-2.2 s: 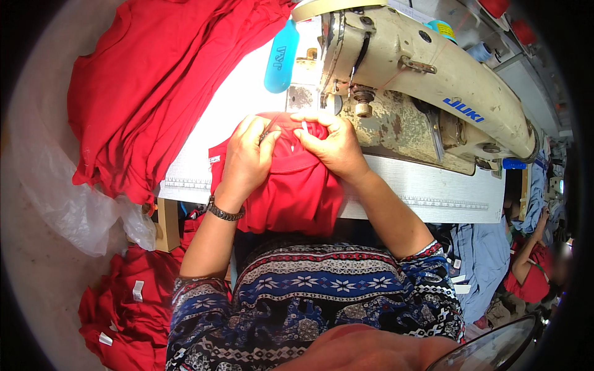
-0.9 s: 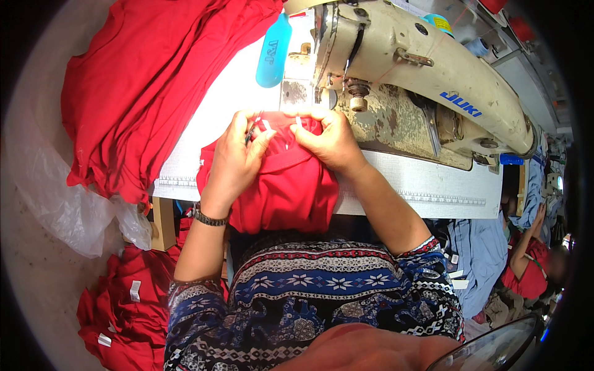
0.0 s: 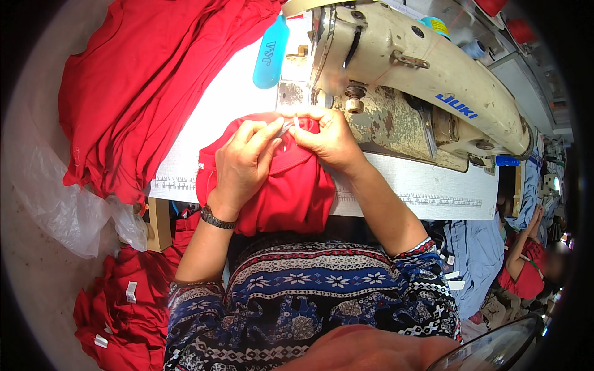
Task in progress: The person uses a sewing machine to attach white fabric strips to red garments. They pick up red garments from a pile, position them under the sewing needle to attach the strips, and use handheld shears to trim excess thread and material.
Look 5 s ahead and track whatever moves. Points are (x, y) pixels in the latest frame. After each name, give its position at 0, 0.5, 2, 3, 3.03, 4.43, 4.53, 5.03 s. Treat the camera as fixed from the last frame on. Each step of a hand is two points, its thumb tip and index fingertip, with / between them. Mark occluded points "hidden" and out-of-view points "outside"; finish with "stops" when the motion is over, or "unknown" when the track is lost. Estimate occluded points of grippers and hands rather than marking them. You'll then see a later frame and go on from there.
teal thread snips: (281, 131) (275, 132) (254, 126) (269, 140) (269, 140) (283, 126) (265, 130) (254, 135)
left hand: (278, 143)/(280, 124) (272, 139)/(277, 124) (272, 127)/(279, 116) (277, 144)/(277, 149) (277, 144)/(277, 149) (279, 129)/(282, 121) (282, 125)/(281, 127) (266, 134)/(259, 117)

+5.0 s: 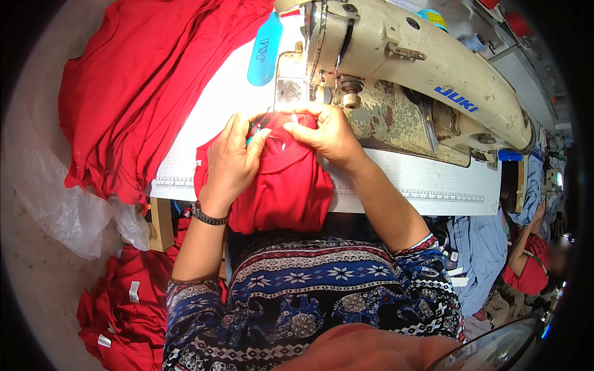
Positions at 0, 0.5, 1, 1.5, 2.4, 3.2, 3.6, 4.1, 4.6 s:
teal thread snips: (254, 133) (264, 136) (268, 134) (261, 135) (266, 134) (242, 125) (259, 136) (271, 138) (271, 137)
left hand: (266, 131)/(259, 114) (269, 142)/(272, 123) (272, 138)/(278, 123) (268, 140)/(271, 123) (273, 136)/(277, 121) (263, 124)/(258, 105) (267, 133)/(270, 128) (279, 141)/(280, 146) (278, 141)/(283, 140)

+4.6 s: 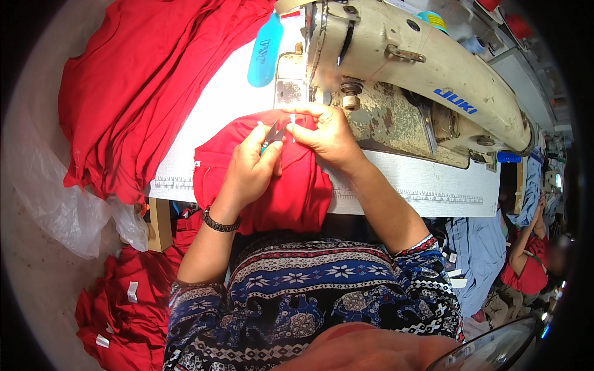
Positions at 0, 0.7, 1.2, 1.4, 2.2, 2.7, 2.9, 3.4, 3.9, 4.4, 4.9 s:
red garment: (282, 187) (282, 187) (282, 187) (282, 188) (282, 187) (280, 183) (278, 184) (276, 183) (274, 182) (273, 181) (261, 175)
teal thread snips: (271, 138) (271, 138) (272, 136) (272, 136) (272, 136) (275, 127) (255, 118) (246, 137) (259, 131) (254, 129) (218, 85)
left hand: (277, 142)/(282, 141) (278, 143)/(282, 142) (279, 142)/(283, 141) (280, 141)/(284, 142) (279, 141)/(282, 141) (278, 125)/(283, 116) (266, 117)/(268, 111) (260, 133)/(259, 115) (265, 133)/(273, 113) (262, 129)/(265, 113) (217, 120)/(214, 102)
right hand: (290, 126)/(284, 111) (290, 125)/(284, 110) (290, 127)/(283, 111) (290, 126)/(284, 111) (289, 128)/(284, 110) (295, 121)/(284, 109) (295, 115)/(282, 108) (296, 114)/(284, 110) (294, 114)/(282, 110) (293, 114)/(283, 111) (292, 121)/(291, 106)

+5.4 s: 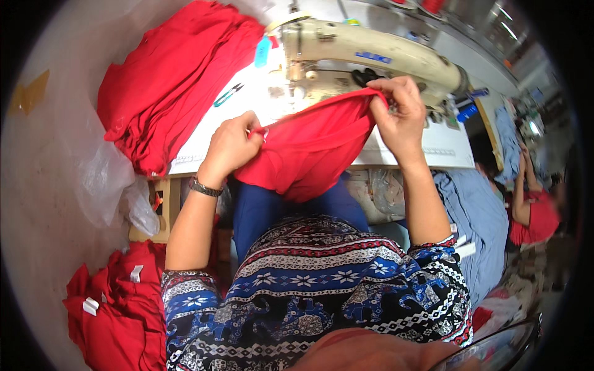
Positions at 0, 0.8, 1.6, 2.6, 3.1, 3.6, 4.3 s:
red garment: (306, 148) (406, 132) (303, 163) (301, 173) (380, 197) (439, 215) (396, 259)
left hand: (249, 133)/(251, 128) (231, 128)/(219, 46) (288, 137)/(292, 118) (239, 211)/(231, 216) (213, 167)/(220, 137) (433, 135)/(431, 138) (341, 211)/(344, 201)

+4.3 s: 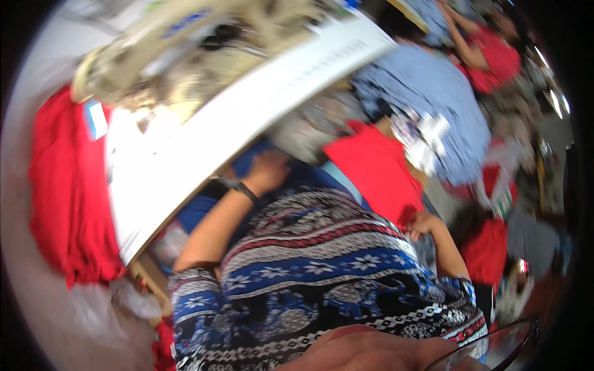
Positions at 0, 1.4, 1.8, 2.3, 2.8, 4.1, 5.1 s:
red garment: (376, 172) hidden hidden hidden hidden (389, 149) (389, 149)
teal thread snips: hidden (226, 77) (241, 60) stops
red garment with white strip: hidden outside outside hidden (126, 264) (163, 206) (176, 201)
left hand: (287, 171)/(284, 159) (246, 111)/(243, 94) outside unknown
right hand: (405, 229)/(407, 233) (279, 80)/(272, 53) (286, 64)/(284, 45) (196, 202)/(149, 148) (196, 190)/(153, 193) (155, 64)/(150, 56) (206, 82)/(193, 79)

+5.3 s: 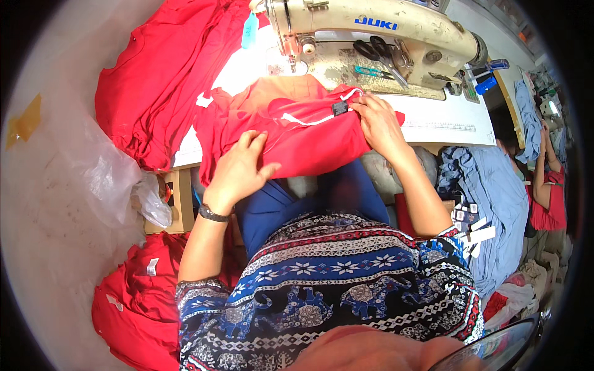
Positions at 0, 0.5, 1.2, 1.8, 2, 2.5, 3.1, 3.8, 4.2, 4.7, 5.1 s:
red garment with white strip: (288, 130) (291, 135) (300, 128) (307, 127) (297, 123) (282, 117) (286, 115) (288, 113) (301, 117) (319, 160) (352, 192)
left hand: (272, 165)/(263, 135) (273, 140)/(273, 131) (301, 128)/(306, 120) (299, 132)/(301, 126) (317, 158)/(324, 155) (297, 139)/(300, 130) (292, 147)/(290, 136) (288, 140)/(279, 134) (281, 126)/(268, 127) (381, 150)/(372, 130) (373, 158)/(367, 141)
right hand: (361, 114)/(354, 105) (312, 126)/(311, 121) (313, 127)/(311, 122) (355, 110)/(364, 105) (334, 93)/(335, 100) (307, 133)/(302, 127) (309, 136)/(303, 128) (310, 138)/(302, 130) (315, 156)/(322, 143) (413, 186)/(422, 153) (377, 169)/(375, 157)

